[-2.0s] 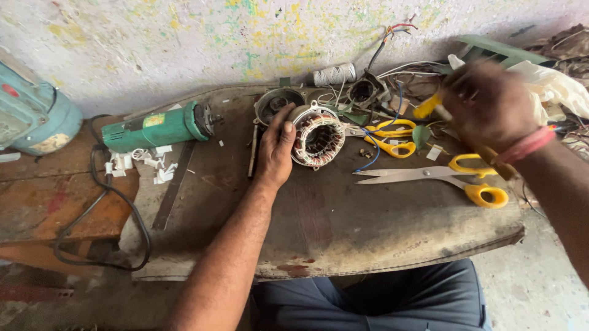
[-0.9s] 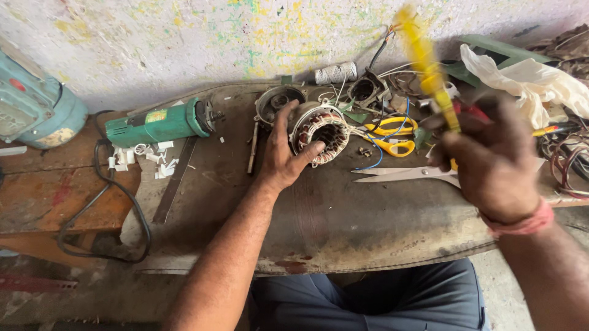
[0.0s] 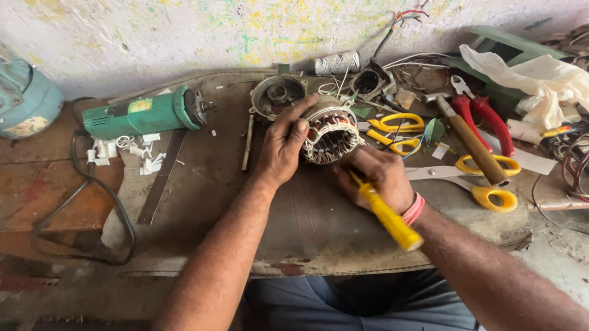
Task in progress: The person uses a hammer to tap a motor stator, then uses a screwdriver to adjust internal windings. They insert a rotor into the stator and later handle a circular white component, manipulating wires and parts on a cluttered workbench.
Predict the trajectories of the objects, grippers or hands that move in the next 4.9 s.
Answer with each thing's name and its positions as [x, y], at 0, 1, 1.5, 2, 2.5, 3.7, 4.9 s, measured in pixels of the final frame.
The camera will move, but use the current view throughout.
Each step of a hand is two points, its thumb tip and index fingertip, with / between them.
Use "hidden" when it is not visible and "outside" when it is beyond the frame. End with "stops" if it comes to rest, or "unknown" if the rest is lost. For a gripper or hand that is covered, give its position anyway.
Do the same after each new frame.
yellow-handled screwdriver: [375, 201] [367, 198] [375, 192] [384, 197] [377, 202] [372, 205] [362, 177]
right hand: [341, 169]/[346, 164] [339, 172]/[330, 161] [336, 168]/[334, 159] [346, 168]/[346, 161] [340, 172]/[345, 163] [339, 173]/[351, 173] [333, 158]/[340, 151]

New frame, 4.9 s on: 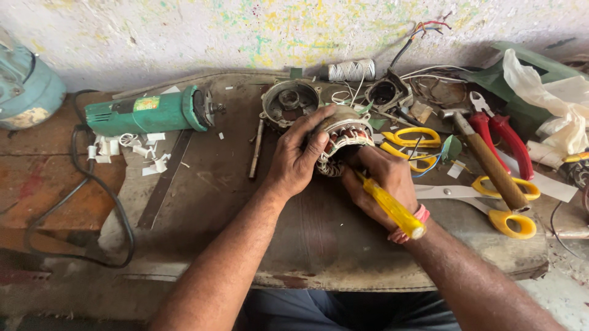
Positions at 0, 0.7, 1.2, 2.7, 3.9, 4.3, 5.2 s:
yellow-handled screwdriver: [378, 194] [458, 145] [408, 150] [404, 154] [408, 154] [404, 152] [394, 168]
left hand: [326, 135]/[331, 108] [351, 204]/[339, 161] [354, 192]/[335, 146] [353, 204]/[339, 167] [356, 200]/[347, 155] [356, 200]/[344, 162] [346, 193]/[326, 157]
right hand: [348, 172]/[356, 165] [418, 101]/[399, 84] [368, 121]/[362, 111] [362, 134]/[364, 113] [363, 129]/[365, 109] [363, 131]/[364, 110] [358, 146]/[358, 111]

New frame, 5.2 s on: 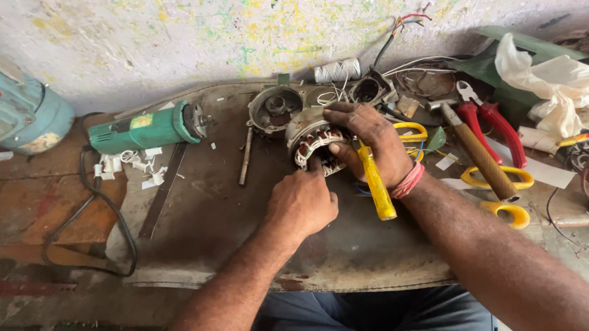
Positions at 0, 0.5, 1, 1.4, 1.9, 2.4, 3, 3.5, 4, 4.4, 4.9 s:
motor stator with copper windings: [316, 142] [317, 142] [319, 142] [317, 139] [317, 138] [318, 139] [323, 146] [324, 145] [321, 156] stops
yellow-handled screwdriver: [370, 167] [368, 173] [409, 90] [415, 113] stops
left hand: [330, 195]/[309, 160] [331, 192]/[311, 163] [323, 192]/[305, 144] [319, 195]/[304, 144] [317, 195]/[306, 146] [321, 196]/[306, 155] [313, 149]/[303, 96] [319, 143]/[319, 90] [317, 166]/[301, 120] [296, 146]/[303, 118] [293, 149]/[302, 120]
right hand: [332, 148]/[329, 114] [338, 147]/[340, 117] [428, 111]/[448, 102] [357, 178]/[356, 164] [328, 186]/[324, 170] [332, 186]/[325, 167] [368, 165]/[373, 161] [356, 175]/[359, 167] [341, 186]/[340, 177] [331, 194]/[328, 177] [332, 195]/[325, 175]

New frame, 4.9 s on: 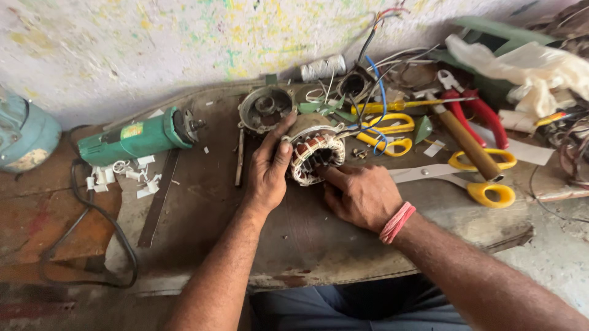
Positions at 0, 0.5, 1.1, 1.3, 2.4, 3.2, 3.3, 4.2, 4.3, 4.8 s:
motor stator with copper windings: [316, 151] [319, 149] [306, 154] [304, 152] [309, 156] [306, 157] [304, 156] [306, 156] [304, 157] [297, 151]
left hand: [286, 146]/[292, 118] [283, 125]/[299, 128] [318, 179]/[309, 158] [319, 177]/[308, 161] [305, 190]/[303, 154] [290, 176]/[296, 166] [298, 179]/[299, 166] [313, 182]/[299, 148] [287, 183]/[264, 148] [269, 197]/[262, 177]
right hand: [327, 189]/[319, 169] [328, 188]/[335, 155] [335, 169]/[323, 146] [329, 172]/[313, 154] [332, 176]/[316, 144] [323, 180]/[319, 163] [324, 176]/[315, 161] [323, 171]/[309, 150] [322, 182]/[310, 133] [317, 169]/[307, 155]

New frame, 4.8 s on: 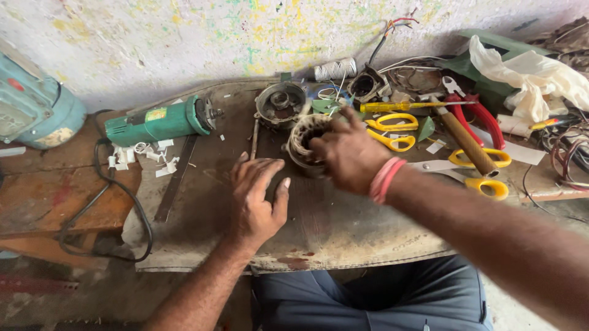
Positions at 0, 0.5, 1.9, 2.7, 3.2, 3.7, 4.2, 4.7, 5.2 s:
motor stator with copper windings: [311, 143] [321, 142] [327, 140] [325, 141] [317, 145] [317, 139] [312, 137] [311, 141] [314, 137]
left hand: [284, 181]/[280, 161] [329, 166]/[326, 139] [344, 163]/[332, 146] [283, 160]/[282, 137] [318, 172]/[314, 141] [325, 162]/[319, 150] [320, 158]/[320, 148] [317, 158]/[319, 144] [314, 154]/[316, 147]
right hand: [329, 161]/[319, 148] [341, 152]/[331, 137] [352, 154]/[331, 143] [339, 173]/[327, 128] [343, 167]/[317, 141] [332, 154]/[330, 148] [328, 155]/[331, 153] [336, 160]/[327, 147] [332, 160]/[324, 140]

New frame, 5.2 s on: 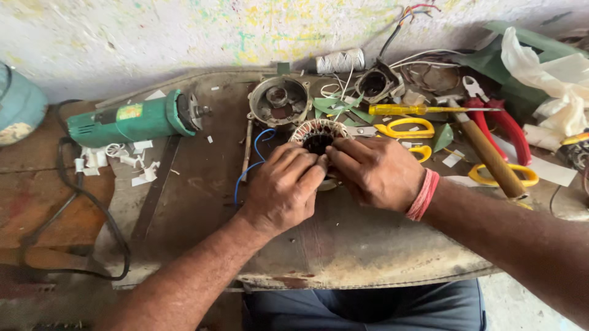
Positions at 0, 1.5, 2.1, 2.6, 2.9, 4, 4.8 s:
motor stator with copper windings: [318, 148] [319, 155] [316, 159] [314, 156] [312, 155] [307, 155] [318, 160]
left hand: [319, 171]/[321, 162] [295, 180]/[292, 141] [239, 166]/[236, 151] [335, 183]/[320, 158] [336, 178]/[320, 165] [325, 178]/[316, 172] [313, 187]/[315, 165]
right hand: [339, 175]/[330, 151] [329, 186]/[331, 149] [346, 168]/[325, 153] [339, 173]/[322, 153] [346, 174]/[343, 163] [334, 179]/[326, 167] [342, 184]/[325, 166]

